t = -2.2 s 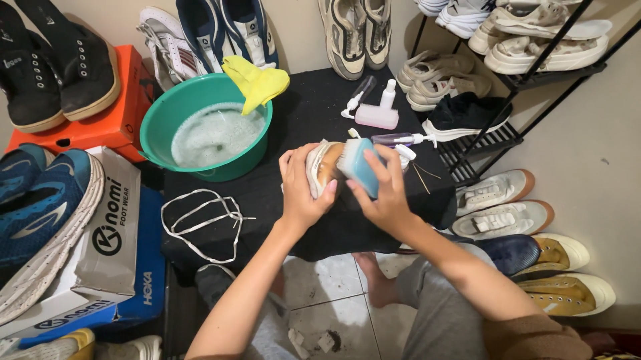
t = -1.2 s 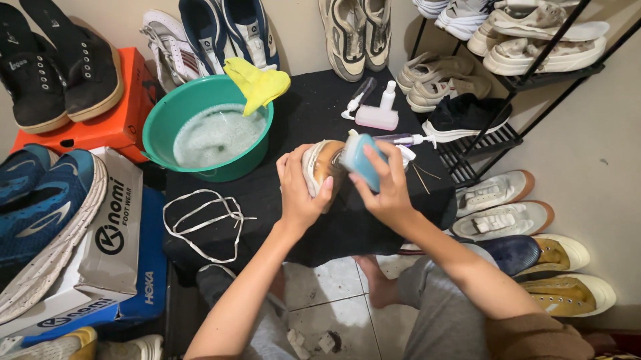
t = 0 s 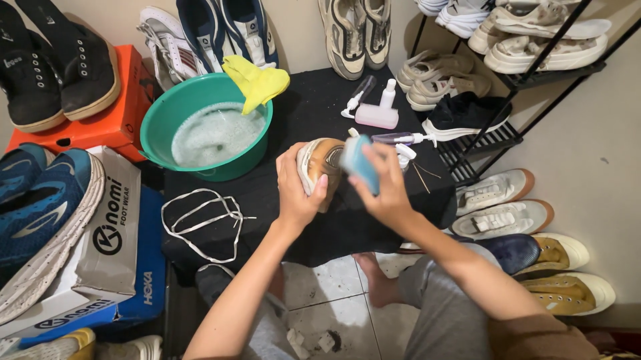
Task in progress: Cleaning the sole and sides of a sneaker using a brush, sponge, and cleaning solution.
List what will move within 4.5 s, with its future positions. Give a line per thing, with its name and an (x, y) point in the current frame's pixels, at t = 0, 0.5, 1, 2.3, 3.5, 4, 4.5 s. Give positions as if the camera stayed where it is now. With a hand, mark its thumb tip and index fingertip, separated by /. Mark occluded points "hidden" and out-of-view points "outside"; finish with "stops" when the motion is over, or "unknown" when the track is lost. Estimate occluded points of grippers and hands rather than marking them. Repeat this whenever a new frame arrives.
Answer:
right hand: (350, 174)/(362, 141) (350, 169)/(364, 135) (348, 174)/(360, 140) (349, 171)/(362, 139) (348, 178)/(358, 155) (350, 174)/(360, 151) (351, 175)/(358, 159)

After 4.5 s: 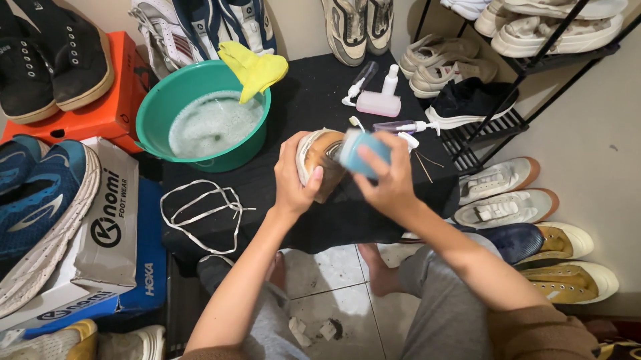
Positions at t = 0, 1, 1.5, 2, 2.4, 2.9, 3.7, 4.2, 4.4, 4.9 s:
white sneaker with tan rubber sole: (322, 160) (321, 160) (323, 160) (318, 158) (316, 158) (314, 157) stops
left hand: (323, 173)/(311, 134) (324, 171)/(312, 134) (326, 171)/(312, 133) (318, 167)/(304, 130) (313, 162)/(298, 126) (310, 161)/(296, 124) (304, 155)/(291, 121) (301, 153)/(287, 119) (304, 154)/(289, 120) (305, 157)/(291, 121)
right hand: (351, 164)/(358, 148) (346, 170)/(357, 149) (351, 162)/(367, 137) (346, 166)/(363, 135) (348, 160)/(364, 127) (345, 167)/(359, 134) (342, 167)/(349, 139) (343, 164)/(350, 135) stops

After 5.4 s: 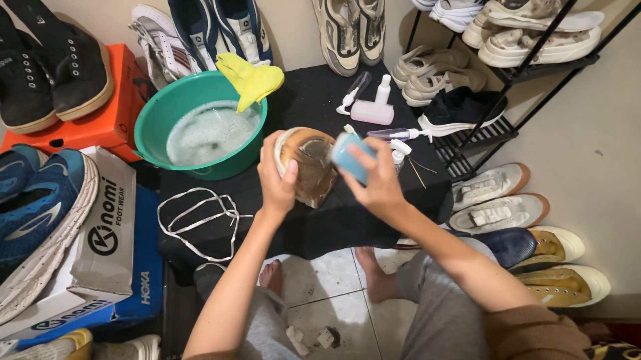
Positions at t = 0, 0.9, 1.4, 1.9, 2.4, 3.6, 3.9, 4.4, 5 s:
white sneaker with tan rubber sole: (306, 164) (320, 168) (325, 167) (324, 166) (325, 168) (323, 168) (317, 164) stops
blue scrub brush with white bristles: (352, 157) (359, 167) (366, 167) (363, 166) (365, 168) (361, 165) (354, 163) (356, 159) (358, 156)
left hand: (297, 163)/(285, 129) (325, 180)/(313, 140) (336, 183)/(321, 143) (334, 180)/(318, 142) (336, 184)/(320, 145) (334, 183)/(318, 144) (322, 174)/(305, 139) stops
right hand: (342, 169)/(349, 145) (349, 171)/(350, 165) (355, 171)/(360, 166) (351, 171)/(357, 162) (353, 172)/(362, 166) (345, 174)/(361, 160) (342, 173)/(350, 157) (342, 172)/(356, 151) (343, 167)/(357, 146)

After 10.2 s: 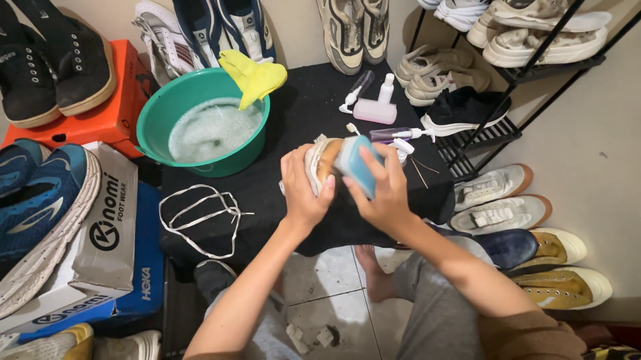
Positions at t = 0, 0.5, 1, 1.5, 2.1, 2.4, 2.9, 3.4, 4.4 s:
blue scrub brush with white bristles: (358, 164) (359, 160) (362, 155) (360, 159) (359, 159) (359, 167) (360, 160) (363, 149) (353, 165)
right hand: (344, 175)/(361, 144) (347, 173)/(363, 142) (350, 168)/(367, 135) (347, 170)/(364, 138) (347, 172)/(364, 141) (345, 178)/(362, 146) (347, 172)/(365, 141) (349, 164)/(368, 129) (341, 178)/(361, 142)

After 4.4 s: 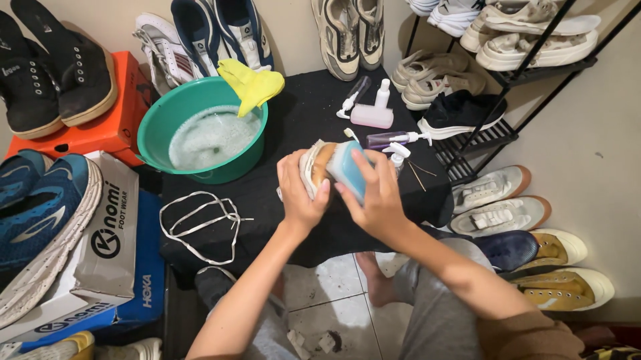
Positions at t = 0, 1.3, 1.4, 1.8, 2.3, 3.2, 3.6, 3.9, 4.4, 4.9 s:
blue scrub brush with white bristles: (348, 169) (355, 158) (350, 166) (346, 174) (351, 166) (347, 171) (348, 175) (355, 166) (352, 173) (356, 159)

